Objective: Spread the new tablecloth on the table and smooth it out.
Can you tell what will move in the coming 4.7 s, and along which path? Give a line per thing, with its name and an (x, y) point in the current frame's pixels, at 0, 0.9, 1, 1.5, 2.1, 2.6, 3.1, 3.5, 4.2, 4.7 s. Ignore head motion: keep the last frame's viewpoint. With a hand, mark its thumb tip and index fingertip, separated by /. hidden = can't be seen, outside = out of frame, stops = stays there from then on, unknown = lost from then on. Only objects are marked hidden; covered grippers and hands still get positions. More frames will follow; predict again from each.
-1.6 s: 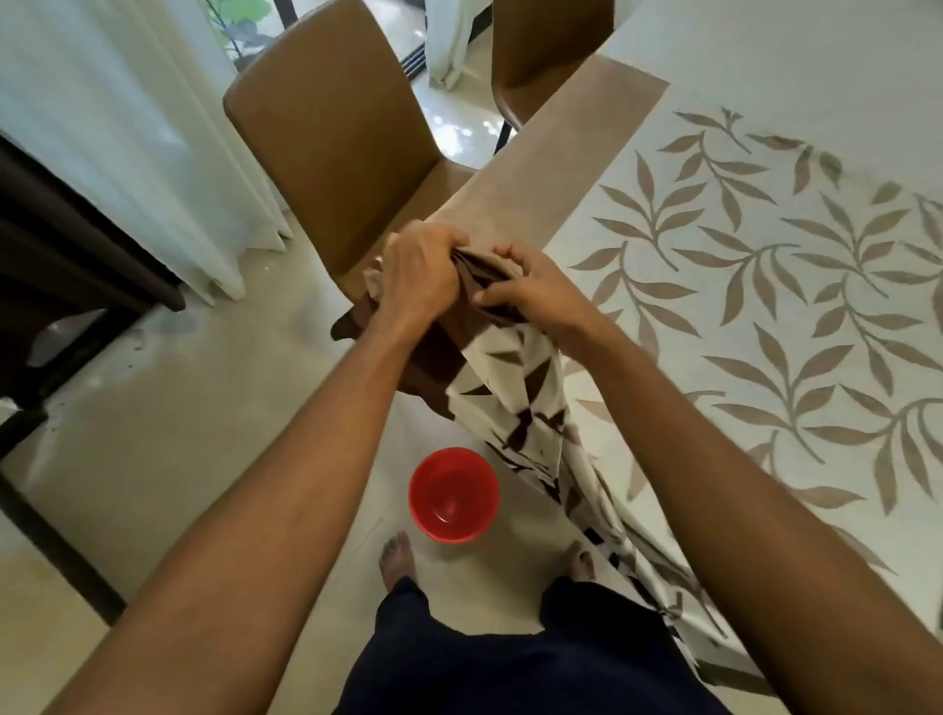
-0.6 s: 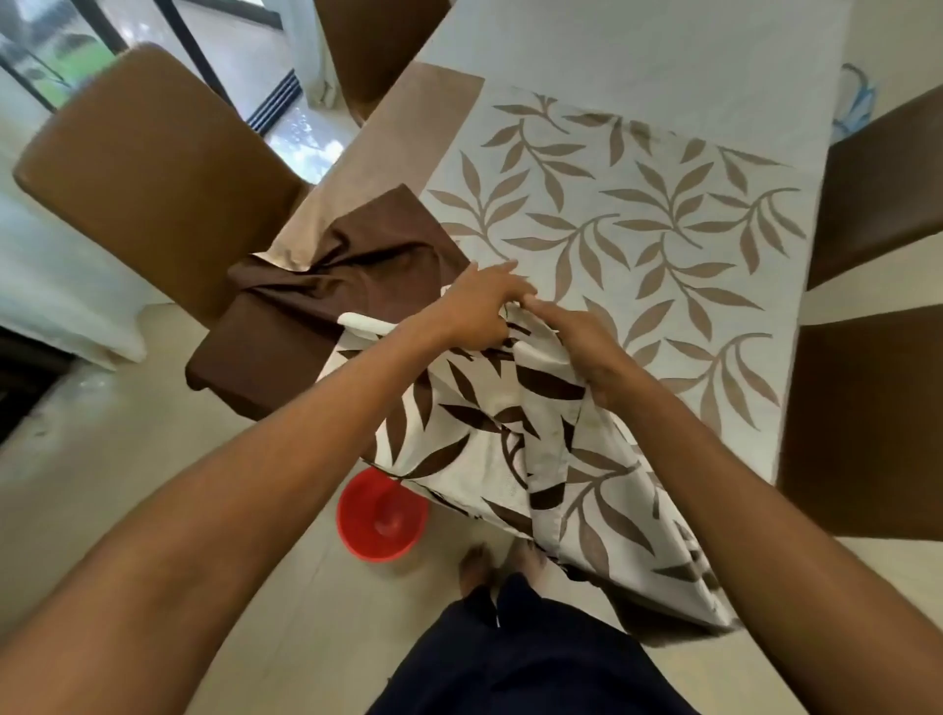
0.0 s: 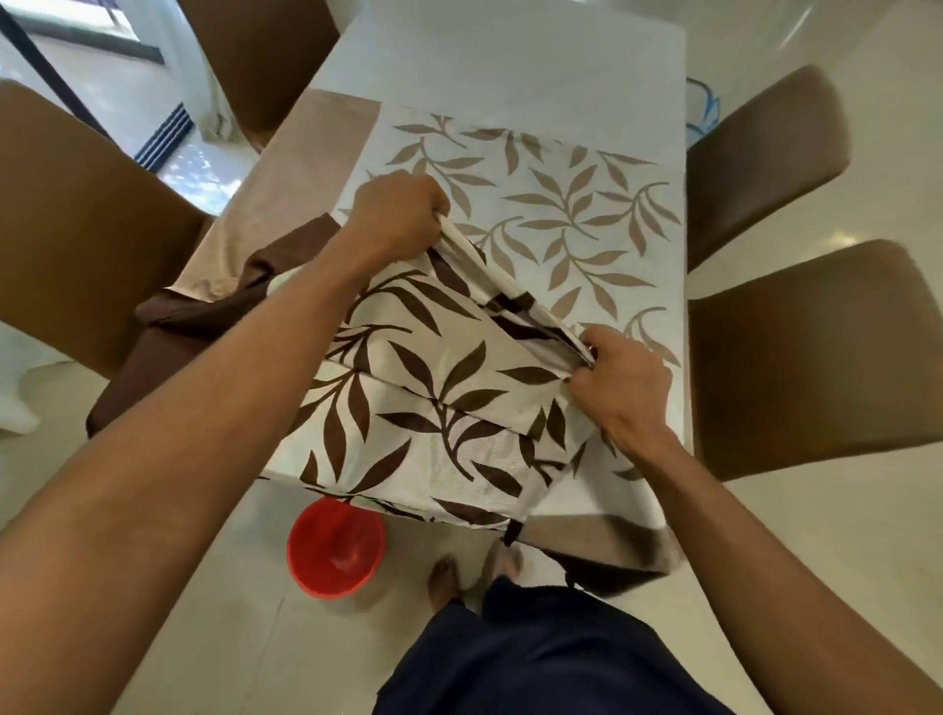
leaf-patterned tablecloth with brown border: (464, 332) (515, 364) (514, 375) (508, 381) (530, 393) (576, 319) (533, 304) (527, 304) (652, 238) (652, 208)
left hand: (431, 214)/(445, 203) (517, 466)/(488, 445) (513, 474)/(475, 449) (520, 476)/(470, 453) (543, 473)/(499, 445) (611, 449)/(566, 422) (619, 379)/(578, 358) (625, 353)/(568, 355) (700, 319)/(667, 311) (678, 189)/(680, 209)
right hand: (583, 364)/(576, 354) (606, 443)/(567, 407) (602, 501)/(556, 486) (591, 538)/(552, 512) (692, 500)/(685, 497) (717, 285)/(721, 272) (661, 298)/(641, 252) (691, 246)/(668, 226) (738, 212)/(706, 193) (719, 210)/(697, 216)

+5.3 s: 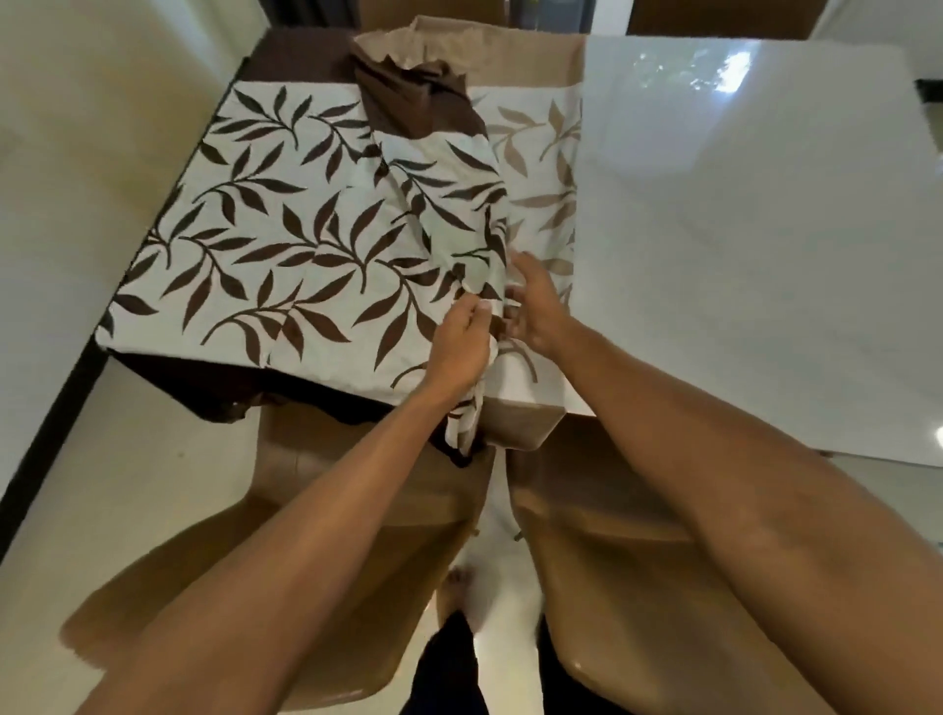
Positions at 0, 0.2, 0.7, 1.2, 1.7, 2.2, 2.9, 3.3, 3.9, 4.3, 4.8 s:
leaf-patterned tablecloth with brown border: (376, 229) (395, 224) (461, 222) (463, 218) (464, 241) (592, 245) (600, 271) (630, 226) (662, 195) (683, 179) (692, 170)
left hand: (481, 303)/(492, 323) (546, 287)/(549, 305) (706, 261)/(716, 273) (660, 358)/(631, 342) (733, 372)/(686, 353) (719, 329)/(725, 341) (847, 333)/(864, 351) (857, 309)/(836, 309) (850, 277)/(798, 211) (861, 280)/(796, 210) (891, 236)/(841, 190)
right hand: (496, 258)/(500, 264) (492, 233)/(513, 223) (724, 139)/(705, 122) (705, 289)/(686, 266) (715, 325)/(708, 306) (752, 280)/(737, 280) (900, 203)/(882, 198) (933, 214)/(891, 226) (789, 143)/(782, 127) (820, 121)/(819, 127) (915, 81)/(928, 66)

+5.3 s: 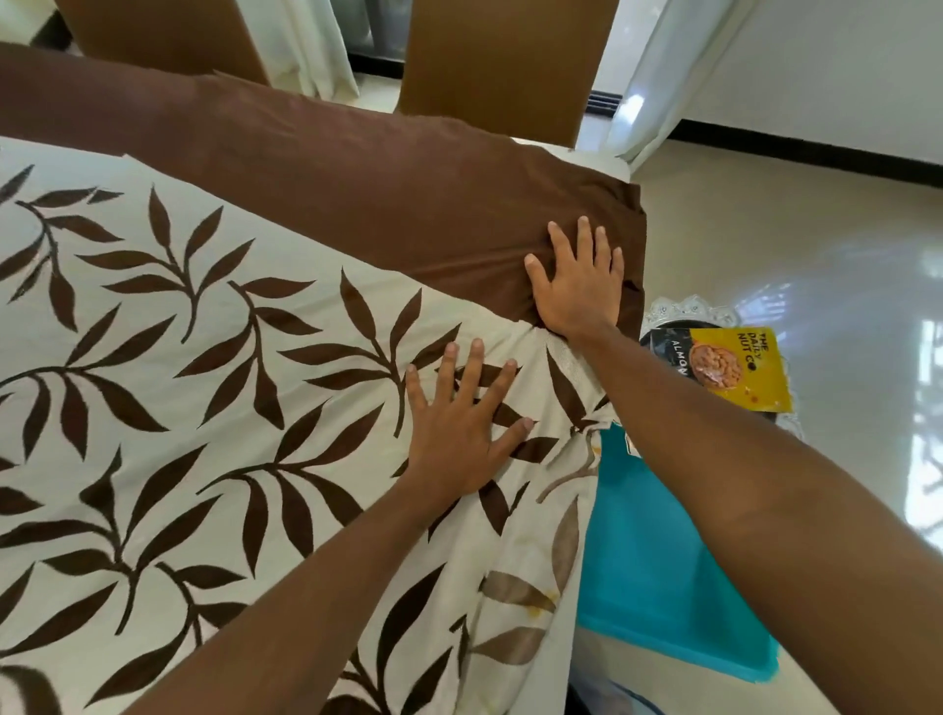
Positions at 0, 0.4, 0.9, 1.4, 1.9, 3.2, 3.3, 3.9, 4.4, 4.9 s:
leaf-patterned tablecloth with brown border: (192, 376) (258, 355) (268, 353) (274, 366) (275, 374) (61, 522) (58, 525) (52, 541) (84, 478) (254, 339)
left hand: (529, 414)/(511, 355) (595, 349)/(571, 299) (559, 307)/(551, 286) (550, 380)/(539, 327) (592, 404)/(579, 354) (445, 666)/(438, 606) (451, 683)/(438, 610) (421, 647)/(407, 574) (438, 491)/(416, 442) (495, 279)/(464, 242)
right hand: (534, 258)/(557, 228) (578, 191)/(599, 166) (565, 220)/(582, 193) (538, 248)/(554, 217) (527, 283)/(544, 250) (527, 600)/(553, 544) (536, 593)/(563, 543) (495, 629)/(518, 565) (448, 480)/(446, 426) (516, 243)/(518, 207)

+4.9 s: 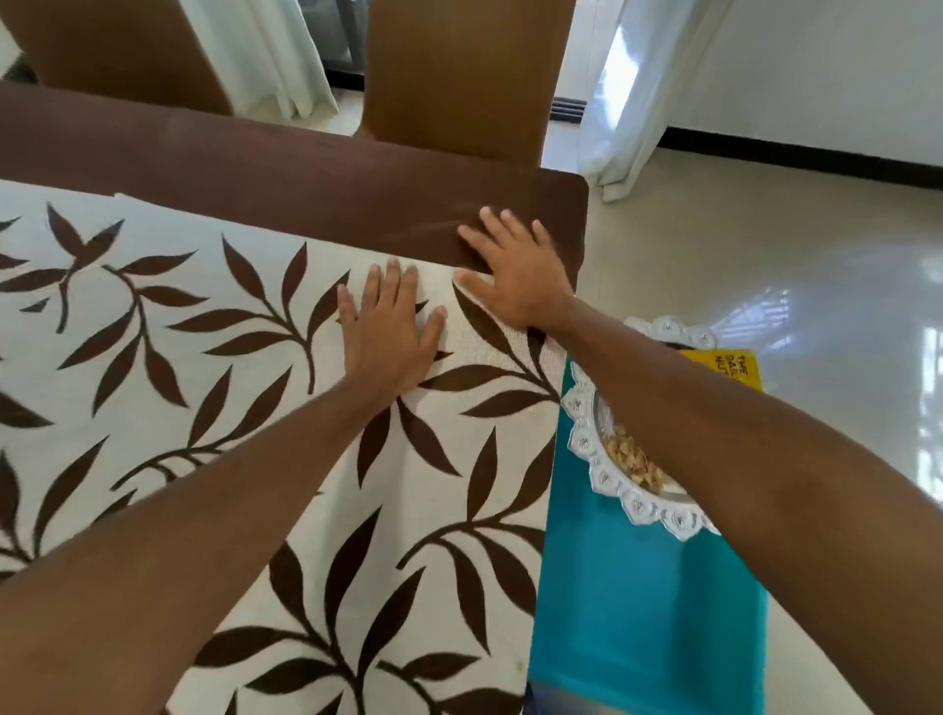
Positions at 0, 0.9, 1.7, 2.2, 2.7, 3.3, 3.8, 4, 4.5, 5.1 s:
leaf-patterned tablecloth with brown border: (162, 383) (133, 398) outside outside outside outside outside outside outside outside
left hand: (438, 308)/(407, 267) (450, 313)/(429, 282) outside outside outside outside outside outside outside outside
right hand: (461, 268)/(466, 228) (485, 279)/(509, 249) outside/(469, 662) outside outside outside outside outside outside outside

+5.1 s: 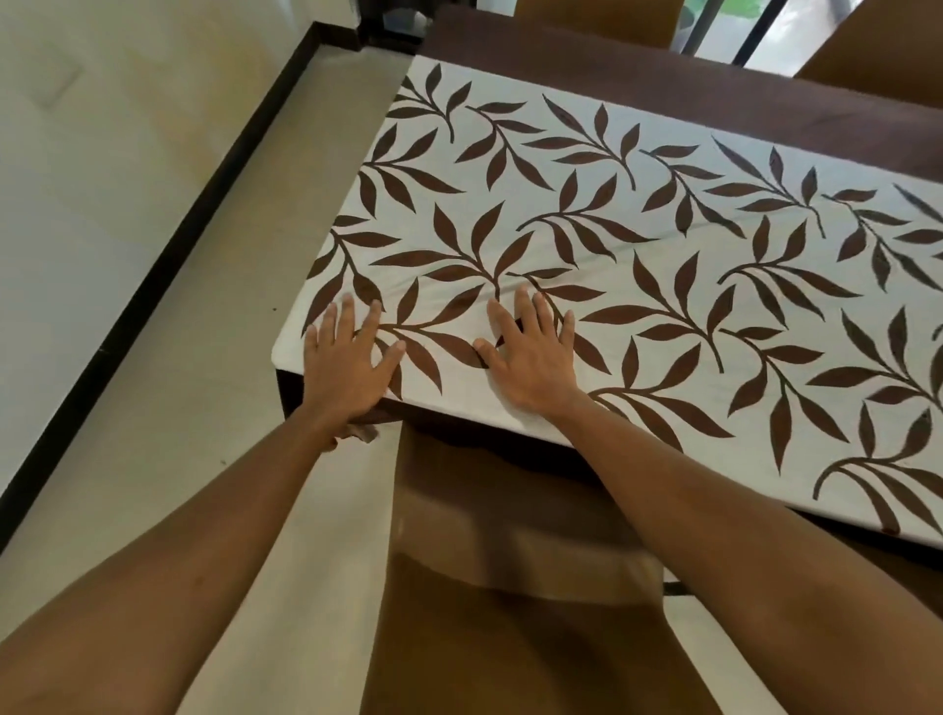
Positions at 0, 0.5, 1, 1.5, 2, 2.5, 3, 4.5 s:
leaf-patterned tablecloth with brown border: (707, 280) (701, 276) (630, 247) (599, 209) (656, 217) (689, 228) (661, 163) (609, 149)
left hand: (402, 341)/(374, 298) (395, 297)/(388, 263) (372, 267)/(369, 224) (349, 220)/(359, 187) (484, 118)/(496, 123) (584, 138)/(606, 129) (542, 46)/(557, 33) (455, 79)/(468, 77)
right hand: (481, 337)/(496, 299) (410, 324)/(405, 292) (468, 251)/(502, 233) (470, 212)/(502, 200) (404, 157)/(438, 133) (616, 157)/(651, 164) (564, 62)/(595, 65) (434, 156)/(466, 158)

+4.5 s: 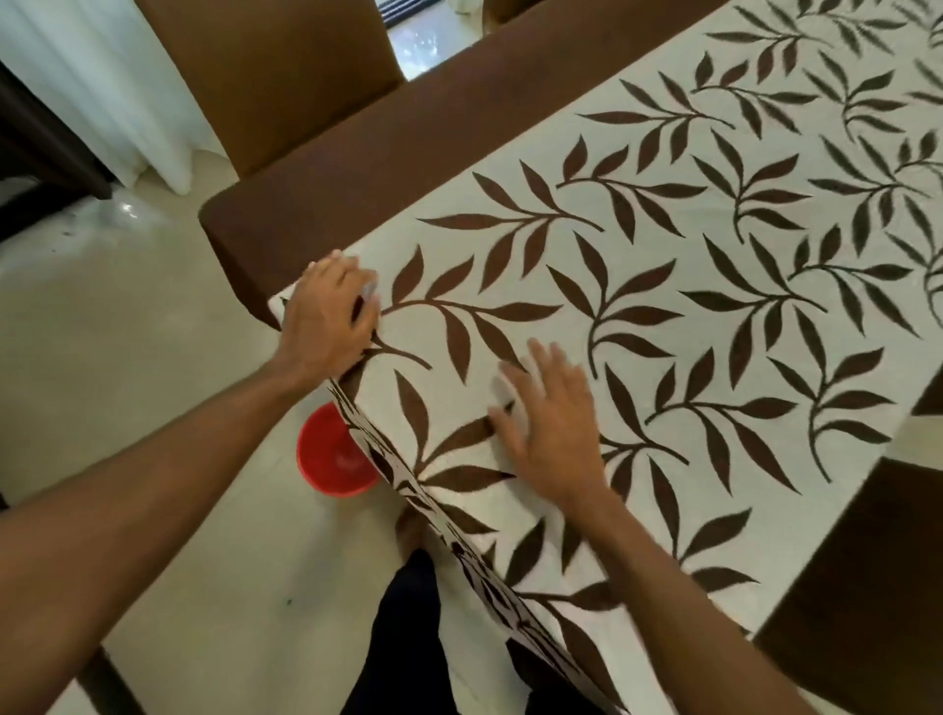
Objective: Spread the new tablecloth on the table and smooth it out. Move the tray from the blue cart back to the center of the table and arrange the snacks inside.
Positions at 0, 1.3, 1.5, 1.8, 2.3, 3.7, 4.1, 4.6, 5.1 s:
leaf-patterned tablecloth with brown border: (707, 258) (767, 270) (765, 253) (743, 248) (757, 230) (863, 112) (838, 66) stops
ornate silver tray with snacks: hidden outside outside outside outside outside outside outside (900, 25)
left hand: (373, 297)/(368, 277) (804, 505)/(765, 459) (834, 473)/(788, 431) (837, 472)/(787, 447) outside/(941, 279) outside outside (835, 1)/(811, 14) (874, 49)/(852, 69)
right hand: (497, 406)/(508, 366) (820, 515)/(789, 465) (886, 456)/(859, 409) outside outside outside outside outside outside/(939, 17)

